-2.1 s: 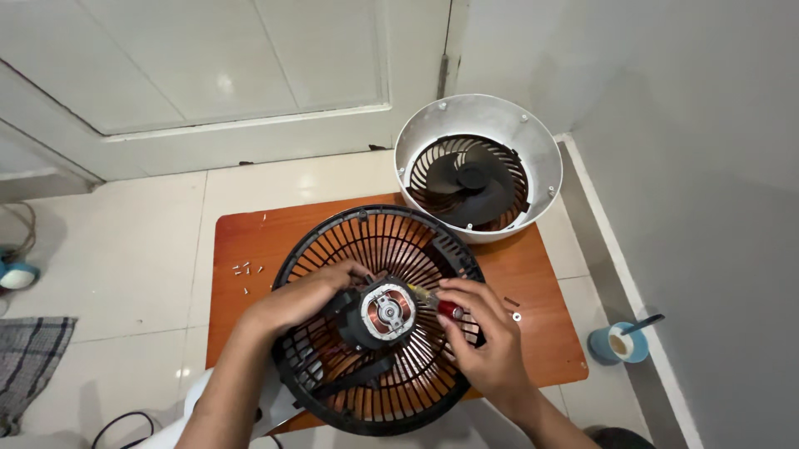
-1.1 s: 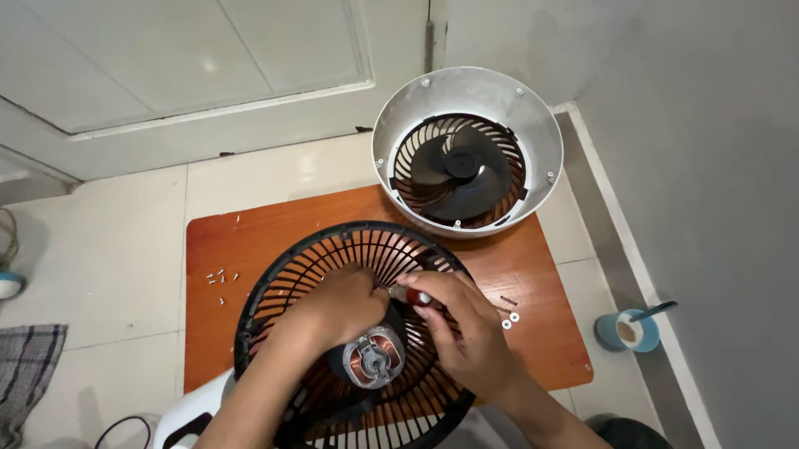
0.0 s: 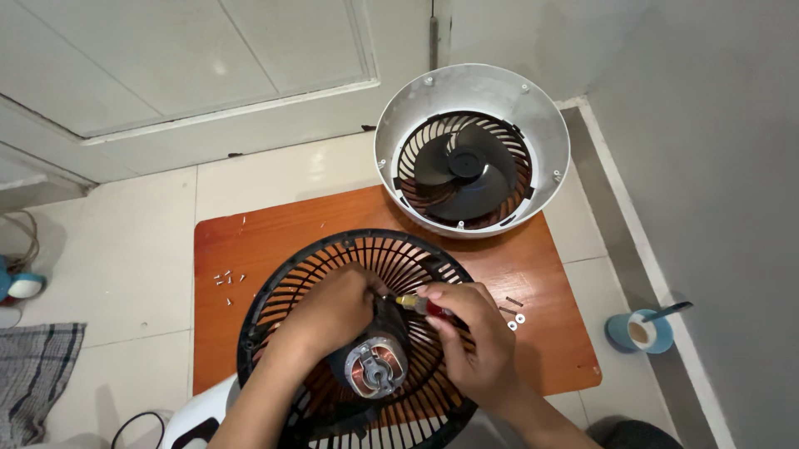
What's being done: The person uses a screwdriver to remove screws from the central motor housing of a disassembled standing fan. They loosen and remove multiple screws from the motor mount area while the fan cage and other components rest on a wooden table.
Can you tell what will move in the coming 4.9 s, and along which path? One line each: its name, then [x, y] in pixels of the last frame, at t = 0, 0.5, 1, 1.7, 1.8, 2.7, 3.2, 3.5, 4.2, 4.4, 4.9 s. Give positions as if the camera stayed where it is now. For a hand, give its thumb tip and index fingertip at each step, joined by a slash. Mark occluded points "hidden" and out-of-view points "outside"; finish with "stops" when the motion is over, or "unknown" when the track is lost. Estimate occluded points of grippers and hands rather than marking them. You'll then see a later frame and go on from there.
red and yellow screwdriver: [415, 303] [432, 306] [457, 304] [483, 308] [504, 306] [622, 328] [636, 326] [599, 340] [411, 421] [402, 420] [373, 417]
small metal screw: hidden [388, 297] [385, 281] [433, 336] [457, 350] [526, 336] [527, 345] stops
left hand: [364, 295]/[378, 295] [377, 292]/[386, 295] [385, 283]/[387, 278] [420, 347]/[424, 320] [451, 370]/[460, 345] [529, 344]/[523, 314] [564, 399]/[561, 352] outside/[558, 443] outside/[282, 438] outside/[317, 422] outside/[324, 429]
right hand: [436, 313]/[436, 292] [456, 315]/[465, 294] [482, 314]/[505, 289] [509, 316]/[523, 305] [528, 317]/[544, 306] [656, 338]/[670, 334] [675, 341]/[687, 332] [643, 357]/[651, 338] [439, 426]/[459, 400] [431, 421]/[446, 398] [396, 418]/[399, 398]

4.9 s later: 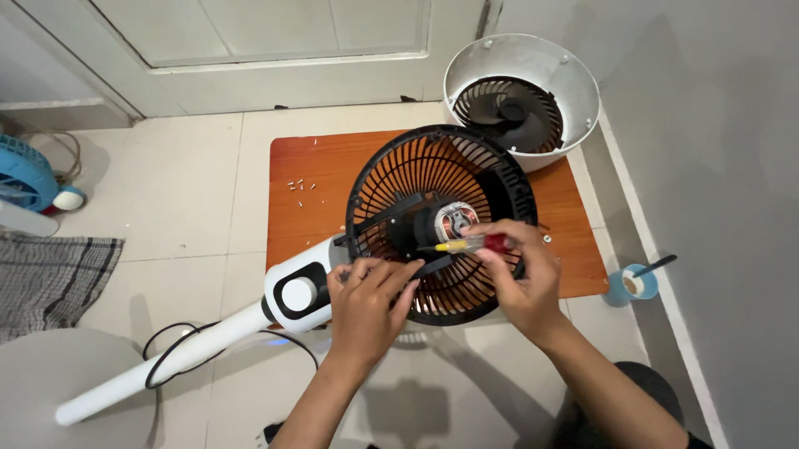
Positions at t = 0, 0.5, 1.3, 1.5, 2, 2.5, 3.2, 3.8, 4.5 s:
red and yellow screwdriver: [464, 244] [422, 251] [420, 247] [420, 247] [420, 247] [420, 247] [419, 250] [418, 249] [410, 248]
standing fan with black cage and exposed motor: [427, 229] [430, 228] [442, 224] [442, 225] [441, 224] [440, 224] [449, 230] [450, 228] [441, 225]
left hand: [413, 284]/[417, 262] [385, 275]/[375, 233] [395, 271]/[378, 229] [394, 271]/[378, 229] [391, 273]/[377, 230] [389, 271]/[376, 229] [404, 277]/[399, 254] [404, 275]/[401, 253] [403, 256]/[407, 256]
right hand: [482, 247]/[489, 228] [435, 262]/[439, 242] [427, 256]/[432, 246] [427, 258]/[432, 244] [427, 257]/[435, 242] [422, 261]/[438, 242] [421, 264]/[429, 247] [433, 267]/[418, 245] [430, 269]/[408, 234]

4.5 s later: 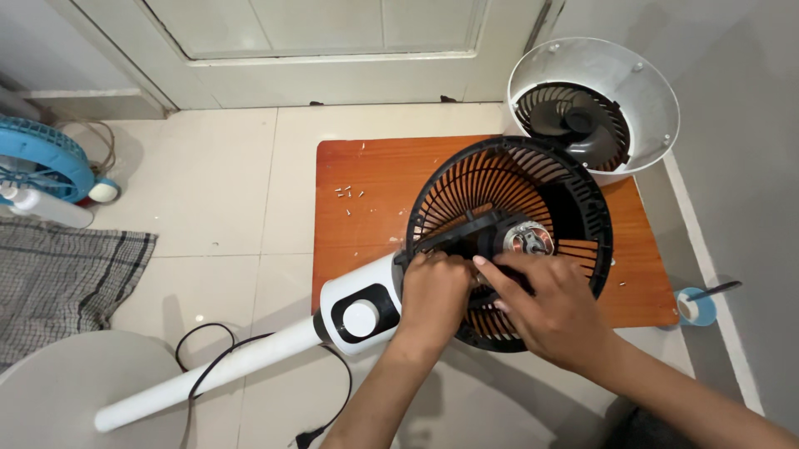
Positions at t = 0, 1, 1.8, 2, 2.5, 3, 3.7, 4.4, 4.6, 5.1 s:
red and yellow screwdriver: [483, 279] [487, 283] [497, 284] [495, 285] [491, 284] [496, 284] stops
right hand: [503, 302]/[485, 266] [518, 306]/[499, 288] [507, 299]/[515, 278] [508, 302]/[508, 279] [532, 315]/[496, 295] [514, 298]/[521, 286] [515, 303]/[528, 283] [513, 303]/[508, 287] [517, 302]/[517, 274] [508, 302]/[517, 272]

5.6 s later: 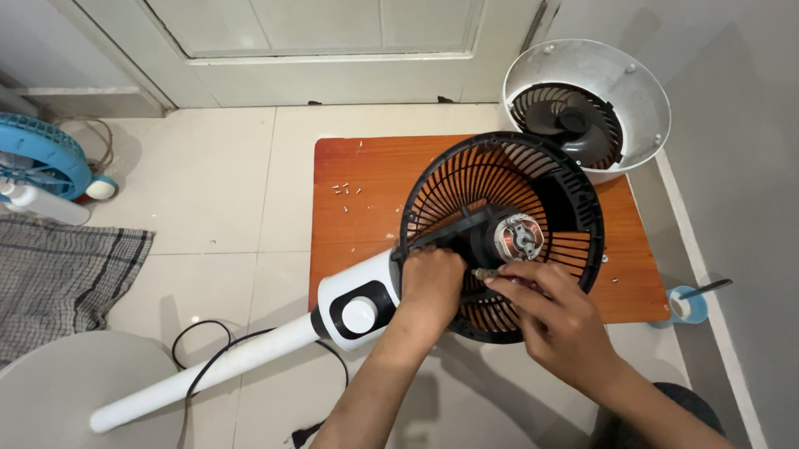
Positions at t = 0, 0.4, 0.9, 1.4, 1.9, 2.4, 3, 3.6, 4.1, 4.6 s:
right hand: [521, 303]/[496, 281] [514, 291]/[509, 274] [509, 292]/[504, 270] [513, 294]/[505, 267] [502, 292]/[497, 271] [516, 293]/[502, 272] [517, 292]/[505, 273] [506, 294]/[508, 276] [508, 291]/[505, 267] [511, 287]/[503, 260]

